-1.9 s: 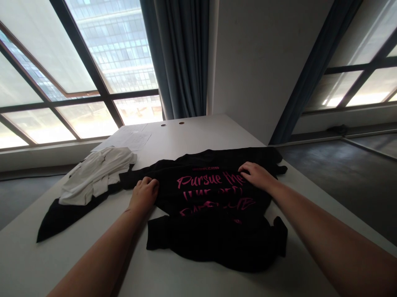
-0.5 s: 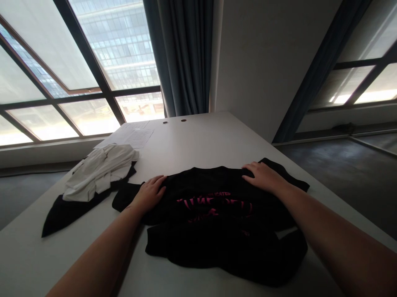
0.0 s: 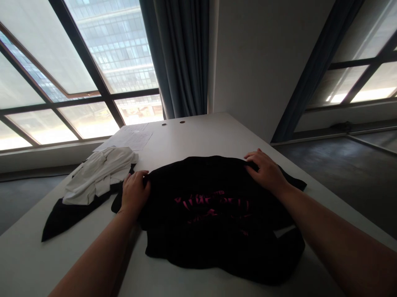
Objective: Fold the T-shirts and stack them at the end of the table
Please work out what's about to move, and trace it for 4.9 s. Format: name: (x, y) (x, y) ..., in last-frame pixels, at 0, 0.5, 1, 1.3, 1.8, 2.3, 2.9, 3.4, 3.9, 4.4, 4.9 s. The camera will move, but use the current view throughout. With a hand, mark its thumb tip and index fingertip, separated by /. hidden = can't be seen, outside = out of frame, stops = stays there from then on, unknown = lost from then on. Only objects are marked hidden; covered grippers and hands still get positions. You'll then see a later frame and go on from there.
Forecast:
left hand: (148, 181)/(150, 177) (153, 179)/(151, 179) (154, 182)/(156, 180) (158, 186)/(160, 186) (156, 185)/(155, 187) (153, 181)/(154, 175) (168, 193)/(169, 181) (171, 194)/(174, 183) (170, 195)/(173, 183) (170, 196)/(173, 183) (166, 191)/(167, 180)
right hand: (246, 166)/(243, 164) (245, 167)/(248, 169) (242, 172)/(244, 176) (240, 173)/(234, 170) (243, 171)/(252, 180) (244, 168)/(241, 164) (237, 180)/(231, 171) (237, 176)/(238, 166) (271, 166)/(266, 160) (299, 155)/(303, 151) (254, 168)/(255, 161)

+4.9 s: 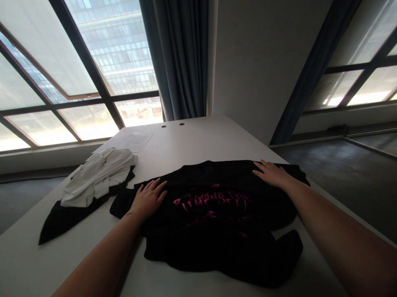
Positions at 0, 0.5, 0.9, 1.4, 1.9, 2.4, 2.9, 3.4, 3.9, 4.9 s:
black T-shirt with pink lettering: (210, 213) (210, 213) (209, 211) (208, 210) (209, 208) (208, 210) (207, 209) (207, 208) (206, 205) (207, 203)
left hand: (165, 192)/(166, 182) (163, 190)/(162, 180) (164, 189)/(165, 181) (179, 177)/(178, 173) (182, 170)/(181, 163) (183, 169)/(183, 162) (182, 164)/(182, 159) (178, 156)/(177, 156) (177, 152)/(180, 153) (174, 147)/(173, 149)
right hand: (253, 170)/(254, 163) (254, 169)/(254, 161) (254, 167)/(253, 161) (228, 172)/(227, 164) (224, 164)/(224, 157) (229, 157)/(229, 157) (227, 152)/(226, 151) (224, 149)/(224, 148) (221, 146)/(222, 146) (220, 145)/(221, 144)

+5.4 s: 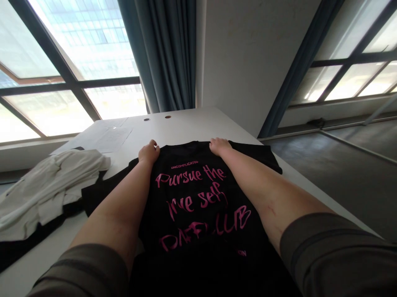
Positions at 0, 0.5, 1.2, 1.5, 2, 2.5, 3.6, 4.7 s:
right hand: (210, 143)/(211, 143) (217, 150)/(220, 144) (249, 149)/(252, 146) (243, 146)/(245, 139) (239, 146)/(237, 144) (234, 148)/(234, 143) (238, 150)/(239, 144) (235, 151)/(236, 154)

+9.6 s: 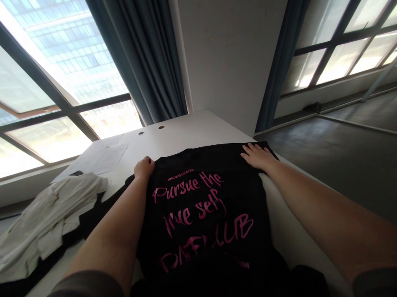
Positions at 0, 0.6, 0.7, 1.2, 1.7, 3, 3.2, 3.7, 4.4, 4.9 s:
right hand: (241, 153)/(244, 146) (266, 161)/(270, 161) (268, 159)/(269, 158) (272, 162)/(273, 151) (248, 162)/(248, 154) (262, 165)/(252, 161) (268, 160)/(259, 157) (273, 162)/(262, 163) (258, 164)/(255, 165) (257, 161)/(263, 165)

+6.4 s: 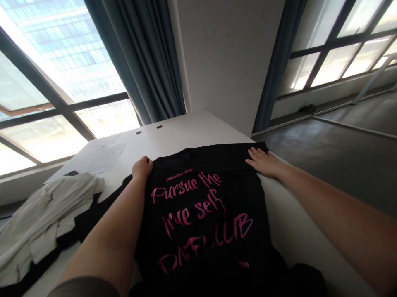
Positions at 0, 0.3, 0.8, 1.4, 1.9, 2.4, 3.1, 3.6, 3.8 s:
right hand: (246, 159)/(248, 151) (253, 156)/(255, 149) (250, 159)/(261, 150) (251, 161)/(263, 157) (255, 163)/(246, 154) unknown

